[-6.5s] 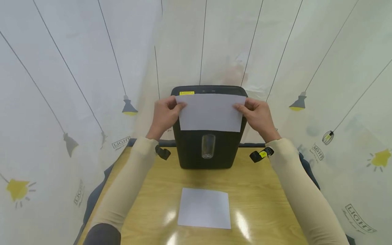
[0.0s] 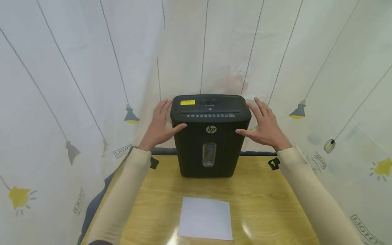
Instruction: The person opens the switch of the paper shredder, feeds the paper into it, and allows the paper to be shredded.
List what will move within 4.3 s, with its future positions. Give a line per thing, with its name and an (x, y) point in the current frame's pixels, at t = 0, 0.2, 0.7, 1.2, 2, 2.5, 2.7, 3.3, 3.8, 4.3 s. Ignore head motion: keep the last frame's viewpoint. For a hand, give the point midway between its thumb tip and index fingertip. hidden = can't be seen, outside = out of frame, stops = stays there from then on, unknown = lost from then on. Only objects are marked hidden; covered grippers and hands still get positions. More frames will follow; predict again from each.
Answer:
left hand: (180, 113) (177, 119) (173, 138) (177, 159) (190, 192) (194, 206) (195, 209) (194, 208) (195, 209) (192, 203)
right hand: (241, 117) (244, 123) (246, 138) (240, 157) (225, 191) (219, 206) (219, 206) (219, 206) (218, 203) (220, 203)

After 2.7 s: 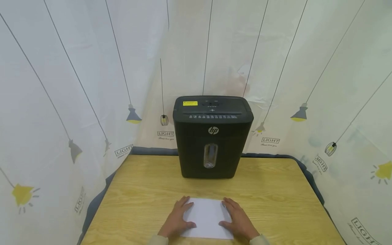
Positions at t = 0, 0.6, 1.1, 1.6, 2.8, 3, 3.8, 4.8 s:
white paper sheet: (207, 218) (207, 218) (207, 217) (206, 217) (206, 210) (206, 207) (208, 191) (210, 163)
left hand: (195, 210) (195, 209) (196, 210) (193, 204) (189, 196) (188, 193) (190, 177) (189, 155)
right hand: (220, 207) (220, 208) (219, 204) (221, 204) (223, 199) (224, 197) (227, 183) (230, 159)

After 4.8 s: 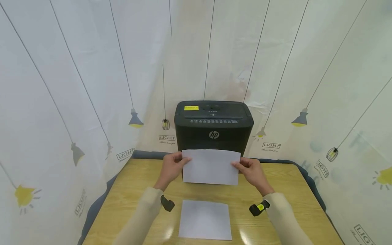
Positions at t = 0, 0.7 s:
white paper sheet: (211, 167) (212, 150)
left hand: (190, 158) (188, 143)
right hand: (231, 163) (234, 147)

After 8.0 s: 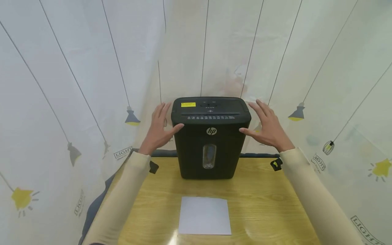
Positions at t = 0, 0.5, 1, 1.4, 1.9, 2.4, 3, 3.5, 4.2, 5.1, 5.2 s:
white paper sheet: (205, 215) (205, 215) (205, 215) (205, 215) (205, 215) (205, 215) (205, 215) (204, 214) (205, 211) (207, 201) (208, 199)
right hand: (243, 118) (246, 135) (242, 152) (237, 166) (226, 186) (217, 201) (218, 202) (218, 199) (223, 200) (227, 192) (227, 190)

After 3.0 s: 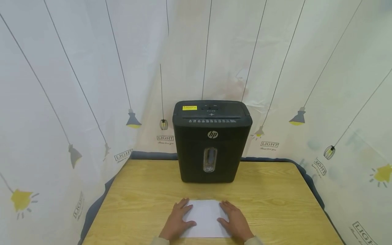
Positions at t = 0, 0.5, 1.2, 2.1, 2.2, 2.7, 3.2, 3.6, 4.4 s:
white paper sheet: (205, 218) (205, 218) (205, 215) (208, 205) (208, 202) (209, 189) (211, 178) (211, 167) (212, 142)
left hand: (195, 209) (195, 209) (186, 203) (188, 193) (188, 191) (189, 180) (189, 169) (189, 159) (188, 135)
right hand: (218, 206) (219, 203) (223, 204) (227, 196) (228, 193) (230, 182) (232, 171) (232, 162) (236, 139)

